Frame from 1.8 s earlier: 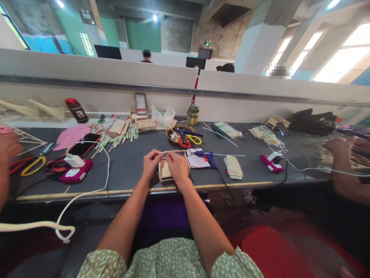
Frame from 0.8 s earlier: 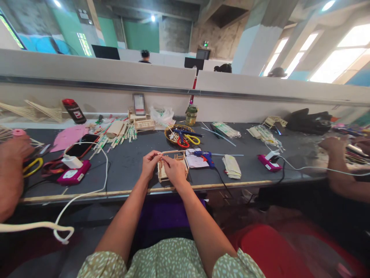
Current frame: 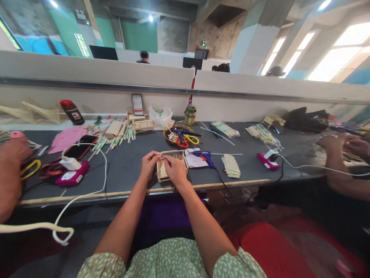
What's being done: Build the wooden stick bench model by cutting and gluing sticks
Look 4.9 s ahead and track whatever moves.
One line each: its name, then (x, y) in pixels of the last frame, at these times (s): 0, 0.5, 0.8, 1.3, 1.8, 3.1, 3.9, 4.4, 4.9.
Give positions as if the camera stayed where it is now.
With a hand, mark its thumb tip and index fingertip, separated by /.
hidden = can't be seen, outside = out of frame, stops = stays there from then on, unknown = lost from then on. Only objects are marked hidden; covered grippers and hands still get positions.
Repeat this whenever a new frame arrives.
long thin wooden stick: (171, 152) (170, 151) (171, 152) (171, 152) (171, 152) (171, 139) (171, 135) stops
right hand: (166, 160)/(162, 156) (172, 154)/(167, 151) (167, 159)/(163, 157) (165, 162)/(161, 155) (164, 162)/(161, 155) (181, 144)/(177, 143) (176, 139)/(181, 138) (176, 140)/(186, 133) (176, 140)/(186, 134)

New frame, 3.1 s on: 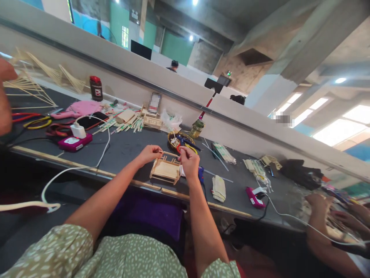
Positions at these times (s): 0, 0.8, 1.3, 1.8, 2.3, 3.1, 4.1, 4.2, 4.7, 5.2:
blue cutting pliers: (188, 142) (188, 142) (188, 142) (182, 140) (184, 139) (176, 145) (173, 148) (176, 150) (166, 147) (165, 148)
short wooden stick piece: (161, 152) (162, 152) (161, 151) (161, 152) (161, 152) (162, 153) (161, 149) (160, 145) (158, 141) (156, 142)
left hand: (162, 156)/(163, 155) (162, 155)/(162, 155) (162, 155)/(162, 155) (161, 156)/(163, 156) (162, 156)/(162, 155) (163, 156)/(162, 156) (161, 150)/(160, 149) (160, 145)/(158, 145) (163, 144)/(163, 140) (163, 148)/(163, 143)
right hand: (183, 149)/(179, 147) (178, 144)/(183, 145) (178, 145)/(188, 142) (178, 145)/(188, 143) (183, 142)/(191, 140) (179, 148)/(174, 146) (167, 157)/(170, 149) (170, 158)/(171, 148) (168, 164)/(175, 148) (168, 165)/(173, 149)

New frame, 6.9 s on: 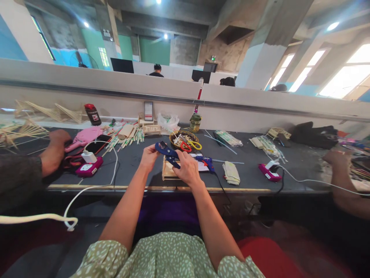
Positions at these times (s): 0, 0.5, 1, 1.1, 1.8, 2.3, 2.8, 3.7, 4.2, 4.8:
blue cutting pliers: (168, 153) (167, 151) (168, 151) (168, 152) (166, 152) (167, 151) (167, 151) (180, 139) (183, 137) (185, 138)
right hand: (176, 165)/(175, 152) (175, 164)/(175, 149) (175, 165)/(176, 150) (175, 165)/(176, 149) (174, 164)/(176, 150) (174, 165)/(176, 150) (174, 165)/(176, 150) (181, 153)/(184, 142) (185, 145)/(189, 137) (180, 134)/(179, 134)

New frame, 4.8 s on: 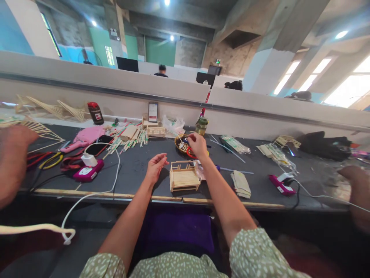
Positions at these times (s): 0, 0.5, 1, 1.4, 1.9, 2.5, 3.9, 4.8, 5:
long thin wooden stick: (185, 137) (182, 158) (183, 162) stops
short wooden stick piece: (166, 160) (175, 160) (172, 164) (173, 164) (173, 163) (174, 162) hidden hidden hidden
left hand: (166, 159)/(165, 155) (178, 163)/(175, 155) (173, 165)/(175, 165) (173, 165)/(175, 165) (174, 164)/(175, 164) stops
right hand: (188, 140)/(187, 139) (179, 161)/(176, 160) (176, 166)/(175, 163) (177, 167)/(175, 165) (176, 165)/(175, 169) (177, 166)/(175, 167) (176, 169)/(174, 167) stops

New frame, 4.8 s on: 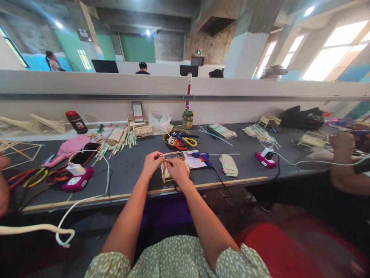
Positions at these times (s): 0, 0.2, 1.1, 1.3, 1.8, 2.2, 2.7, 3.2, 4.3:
wooden stick bench model: (175, 168) (175, 168) (175, 168) (175, 168) (175, 168) (175, 168) (175, 168) (171, 166) (161, 155)
long thin wooden stick: (173, 154) (174, 154) (173, 153) (174, 153) (171, 154) (172, 154) (173, 154) (172, 164) hidden
left hand: (165, 158)/(165, 158) (165, 158)/(165, 157) (164, 158)/(164, 158) (164, 158)/(164, 158) (164, 159)/(164, 157) (163, 159)/(164, 158) (163, 157)/(164, 158) (161, 158)/(161, 157) (157, 163)/(153, 161)
right hand: (168, 163)/(165, 163) (168, 164)/(165, 163) (185, 147)/(182, 146) (186, 147)/(184, 146) (174, 154)/(171, 155) (171, 160)/(168, 161) (165, 159)/(164, 161) (170, 169)/(170, 170) (169, 162)/(169, 165)

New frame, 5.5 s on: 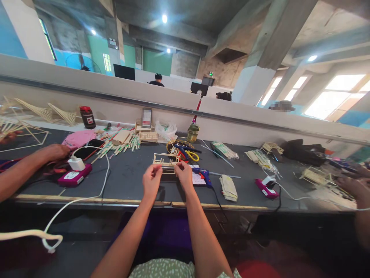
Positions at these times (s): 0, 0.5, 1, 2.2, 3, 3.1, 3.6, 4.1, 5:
wooden stick bench model: (166, 164) (166, 163) (165, 169) (166, 171) (168, 171) (169, 171) (170, 171) (164, 170) (166, 167)
long thin wooden stick: hidden (166, 154) (167, 152) (168, 159) (171, 159) (170, 159) (172, 160) (165, 163) (176, 163)
left hand: (162, 169)/(161, 165) (158, 161)/(157, 156) (161, 162)/(162, 160) (163, 164)/(163, 165) (164, 163)/(163, 166) (164, 163)/(163, 166) (162, 165)/(163, 165) (155, 167)/(158, 165) (172, 169)/(178, 158)
right hand: (176, 166)/(175, 167) (172, 163)/(171, 163) (165, 161)/(164, 163) (164, 164)/(163, 168) (168, 167)/(165, 169) (166, 167)/(164, 168) (162, 166)/(161, 168) (176, 168)/(174, 168) (177, 171)/(175, 172)

